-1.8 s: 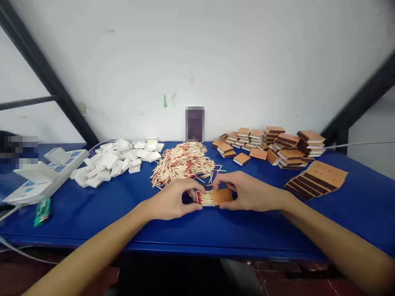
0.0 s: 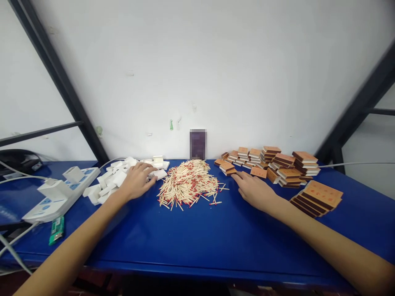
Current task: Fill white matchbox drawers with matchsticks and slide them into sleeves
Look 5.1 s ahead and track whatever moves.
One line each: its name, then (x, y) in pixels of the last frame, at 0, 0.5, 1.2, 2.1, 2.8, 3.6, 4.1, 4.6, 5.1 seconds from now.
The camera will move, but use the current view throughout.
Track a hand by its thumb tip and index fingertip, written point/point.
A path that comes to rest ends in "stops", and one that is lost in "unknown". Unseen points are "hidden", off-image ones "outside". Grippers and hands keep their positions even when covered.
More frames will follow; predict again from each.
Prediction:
orange matchbox sleeve: (242, 196) (247, 185) stops
white matchbox drawer: (159, 174) (171, 174) (213, 235) (213, 235) (213, 235) (213, 235) (216, 237) (216, 235) (214, 234)
small bunch of red-tipped matchsticks: hidden (216, 203) (213, 207) (211, 235) (210, 233) (212, 235) stops
left hand: (157, 175)/(157, 170) (168, 182)/(167, 182) (202, 199)/(207, 197) (202, 198)/(202, 200) (201, 198)/(201, 201) (198, 193)/(199, 194) (199, 196)/(199, 197) stops
right hand: (242, 185)/(232, 178) (225, 202)/(212, 200) (218, 205)/(218, 208) (218, 235)/(222, 240) (211, 235)/(220, 238) (211, 237)/(214, 240) (223, 250)/(219, 236) (223, 255)/(221, 236) (221, 253)/(222, 237)

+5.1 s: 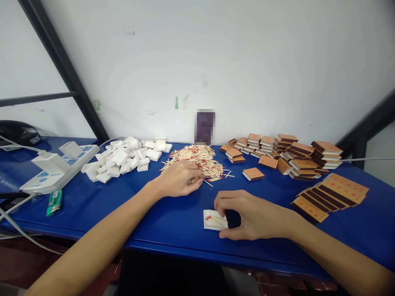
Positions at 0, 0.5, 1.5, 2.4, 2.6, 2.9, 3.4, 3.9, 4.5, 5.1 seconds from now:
small bunch of red-tipped matchsticks: hidden hidden hidden (216, 182) (217, 184) (215, 188) (215, 190) (214, 188) (217, 200) (214, 225)
left hand: (202, 180)/(199, 183) (202, 180)/(200, 182) (200, 178)/(197, 181) (199, 187)/(197, 187) (201, 185)/(198, 186) (209, 189)/(209, 185) (209, 189)/(207, 190) (206, 187)/(203, 188) (207, 201)/(206, 204) (212, 234)/(211, 215)
right hand: (222, 238)/(224, 223) (219, 238)/(216, 215) (223, 250)/(215, 221) (219, 182)/(217, 185) (221, 184)/(220, 187) (221, 187)/(221, 191) (220, 192)/(222, 194) (221, 192)/(231, 201) (222, 195)/(217, 197) (225, 192)/(226, 195)

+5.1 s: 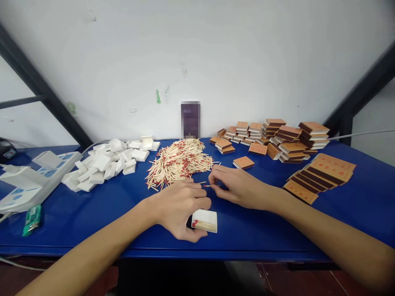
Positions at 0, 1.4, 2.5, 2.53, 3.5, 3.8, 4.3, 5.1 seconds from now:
left hand: (202, 232)/(200, 213) (198, 185)/(198, 186) (180, 165)/(173, 177) (181, 165)/(174, 177) (181, 165)/(174, 175) (183, 168)/(171, 179) (186, 188)/(177, 190) (187, 182)/(185, 184)
right hand: (214, 186)/(215, 189) (211, 186)/(206, 185) (192, 180)/(197, 184) (192, 180)/(196, 184) (206, 180)/(203, 184) (211, 179)/(204, 185) (213, 180)/(212, 184) (203, 187)/(200, 189)

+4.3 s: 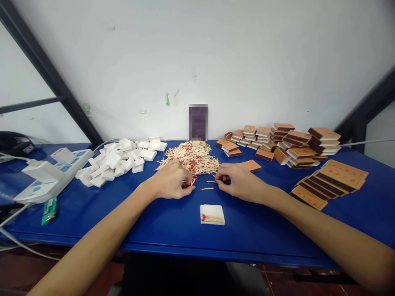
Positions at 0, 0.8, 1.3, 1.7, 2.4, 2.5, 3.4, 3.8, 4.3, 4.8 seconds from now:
left hand: (193, 188)/(184, 189) (194, 182)/(192, 184) (206, 182)/(203, 184) (190, 186)/(191, 190) (196, 189)/(202, 192) (195, 190)/(202, 191) (191, 189)/(202, 191) (193, 190)/(200, 190) (198, 195)/(203, 193) (198, 195)/(204, 194)
right hand: (220, 182)/(219, 185) (209, 188)/(207, 190) (208, 175)/(207, 179) (211, 189)/(207, 192) (214, 190)/(208, 192) (214, 191)/(209, 193) (213, 190)/(212, 193) (217, 190)/(217, 191) (216, 189)/(217, 192) (219, 182)/(219, 184)

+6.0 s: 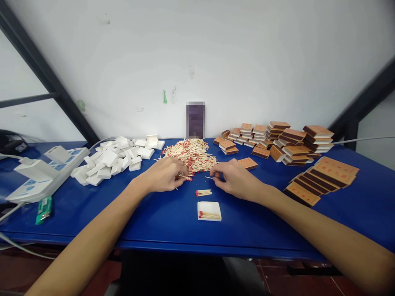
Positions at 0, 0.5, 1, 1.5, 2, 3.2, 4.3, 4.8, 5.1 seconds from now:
red-tipped matchstick: hidden (187, 174) (200, 177) (202, 177) (208, 180) hidden hidden hidden hidden
red-tipped matchstick: hidden hidden hidden hidden hidden hidden (191, 172) (200, 173) (206, 169)
left hand: (185, 178)/(185, 180) (185, 175)/(187, 177) (197, 177)/(200, 179) (197, 175)/(195, 176) (183, 186)/(190, 192) (194, 182)/(194, 185) (193, 172)/(195, 173) (193, 171)/(204, 170) (199, 182)/(212, 177)
right hand: (216, 179)/(213, 180) (216, 178)/(214, 180) (210, 176)/(207, 176) (210, 178)/(208, 180) (215, 179)/(215, 182) (214, 174)/(219, 181) (205, 183)/(207, 185) (209, 177)/(208, 181) (207, 169)/(206, 171)

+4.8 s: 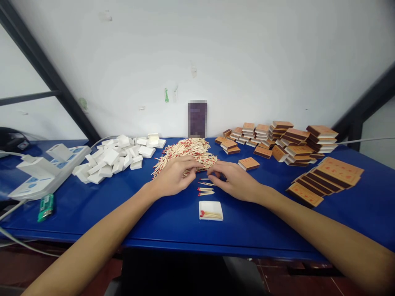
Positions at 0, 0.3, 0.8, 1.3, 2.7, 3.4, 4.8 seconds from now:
left hand: (195, 170)/(206, 169) (201, 181)/(214, 176) (171, 167)/(175, 168) (173, 186)/(176, 190) (196, 174)/(196, 176) (198, 175)/(203, 173) (204, 194)/(203, 183)
right hand: (211, 176)/(210, 180) (209, 168)/(208, 171) (212, 174)/(209, 176) (198, 184)/(201, 186) (207, 182)/(208, 182) (211, 178)/(210, 180) (221, 188)/(212, 187)

